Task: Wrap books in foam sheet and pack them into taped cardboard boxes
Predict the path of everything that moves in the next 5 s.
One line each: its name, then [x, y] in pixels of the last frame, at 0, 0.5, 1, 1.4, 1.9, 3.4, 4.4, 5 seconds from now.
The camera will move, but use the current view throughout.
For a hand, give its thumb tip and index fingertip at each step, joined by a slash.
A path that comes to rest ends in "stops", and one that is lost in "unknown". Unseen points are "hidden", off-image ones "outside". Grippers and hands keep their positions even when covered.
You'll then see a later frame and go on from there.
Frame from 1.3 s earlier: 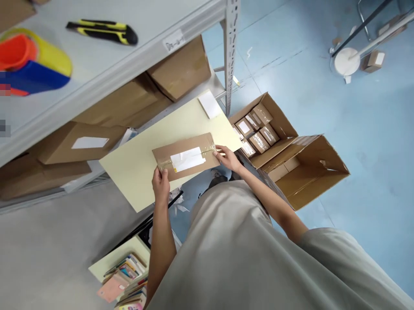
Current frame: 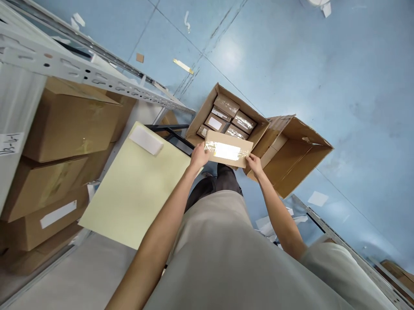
small taped cardboard box with white label: [228, 150] [215, 132] [195, 156] hidden hidden hidden hidden hidden
small yellow and pink book: [169, 309] [169, 309] [169, 309] [169, 309] [169, 309] [171, 303] [172, 297] [171, 302]
left hand: [209, 151]/[210, 145] [198, 138]/[192, 125] [157, 200]/[152, 191] [124, 277]/[126, 262] outside/[150, 304] [177, 305]/[174, 304] [180, 304]/[179, 301] outside/[181, 304]
right hand: [245, 155]/[244, 156] [224, 145]/[223, 144] [188, 155]/[192, 150] [103, 259]/[112, 245] outside [171, 300]/[172, 295] [170, 295]/[170, 294] unknown

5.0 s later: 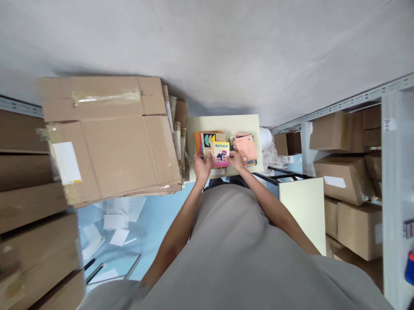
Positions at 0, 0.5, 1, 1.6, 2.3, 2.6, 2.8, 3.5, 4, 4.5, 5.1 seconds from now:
tan book with colorful half-circle logo: [210, 146] [197, 144] [195, 153] [163, 158] [307, 183] [352, 219] [371, 238] [383, 247] [395, 261] [389, 246] [387, 253]
left hand: [208, 155]/[203, 151] [189, 151]/[186, 147] [187, 156]/[181, 149] [142, 165]/[137, 156] [277, 178]/[266, 176] [312, 203]/[300, 196] [332, 218]/[317, 208] [339, 239]/[335, 229] [358, 238]/[339, 226] [344, 230]/[337, 221] [349, 230]/[332, 221]

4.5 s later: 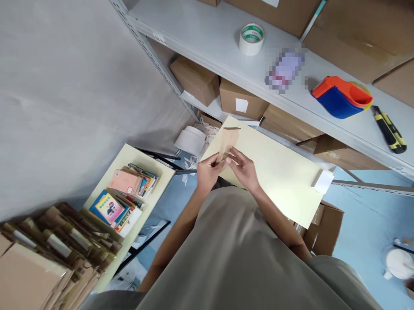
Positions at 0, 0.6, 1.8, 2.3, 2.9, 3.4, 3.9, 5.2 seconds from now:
tan book with colorful half-circle logo: [228, 145] [230, 154] [229, 156] [232, 149] [230, 157] [231, 162] [227, 161] [248, 142]
left hand: [229, 159]/[227, 155] [219, 159]/[222, 160] [217, 156]/[220, 159] [237, 167]/[235, 160] [218, 159]/[215, 157] [216, 162]/[211, 159] [214, 167]/[214, 159] [242, 161]/[253, 149]
right hand: [227, 158]/[228, 148] [242, 153]/[239, 159] [240, 154]/[236, 157] [227, 158]/[229, 155] [240, 156]/[236, 156] [240, 162]/[236, 155] [240, 167]/[237, 156] [237, 152]/[232, 154]

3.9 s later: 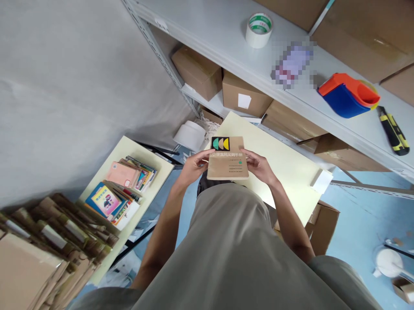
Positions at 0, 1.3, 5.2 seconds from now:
tan book with colorful half-circle logo: [228, 158] [250, 139] hidden
left hand: [215, 163]/[215, 155] [244, 158]/[255, 146] [207, 153]/[206, 155]
right hand: [241, 164]/[238, 153] [238, 149]/[233, 151] [215, 147]/[216, 145]

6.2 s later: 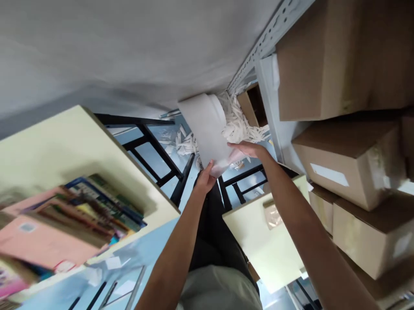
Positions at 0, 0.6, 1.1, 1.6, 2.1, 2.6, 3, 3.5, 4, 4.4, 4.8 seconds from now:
tan book with colorful half-circle logo: [274, 214] [274, 214] [274, 214] [274, 214] [274, 214] [274, 214] [274, 214] [301, 210] [314, 274] [287, 252] [285, 248]
long white foam sheet: [223, 155] [250, 201] [334, 287] outside [301, 271] [284, 246] [281, 238] [277, 239] stops
left hand: [215, 159]/[216, 160] [227, 205]/[231, 202] [291, 295]/[290, 277] outside/[313, 306] [299, 267]/[293, 261] [272, 233]/[275, 219] [278, 201]/[282, 194] [301, 205]/[299, 198] [323, 269]/[311, 253] [290, 245]/[285, 239] [287, 243]/[284, 237]
right hand: [222, 147]/[234, 156] [294, 210]/[295, 195] outside/[363, 279] outside [307, 279]/[309, 282] [297, 261]/[296, 254] [272, 218]/[271, 214] [265, 223]/[264, 219] unknown

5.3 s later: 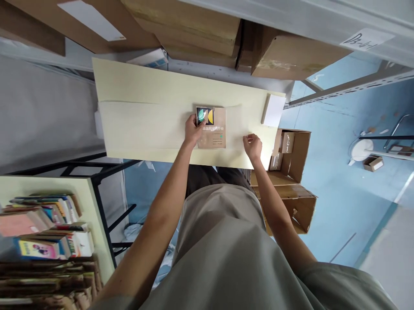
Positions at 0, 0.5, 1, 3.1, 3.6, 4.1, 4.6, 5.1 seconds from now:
tan book with colorful half-circle logo: [212, 127] [211, 128] [209, 124] [181, 127] [180, 127] [181, 127] [134, 126] [206, 125]
long white foam sheet: [171, 127] [170, 128] [169, 128] [163, 126] [162, 128] [173, 126] [145, 128] [170, 121]
left hand: [208, 119]/[202, 117] [206, 123]/[198, 118] [210, 129]/[199, 122] [181, 143]/[184, 145] [182, 145]/[183, 156] [170, 131]/[170, 131] [123, 113]/[129, 122] [193, 124]/[193, 125]
right hand: [245, 136]/[244, 138] [235, 136]/[234, 136] [209, 144]/[208, 134] unknown

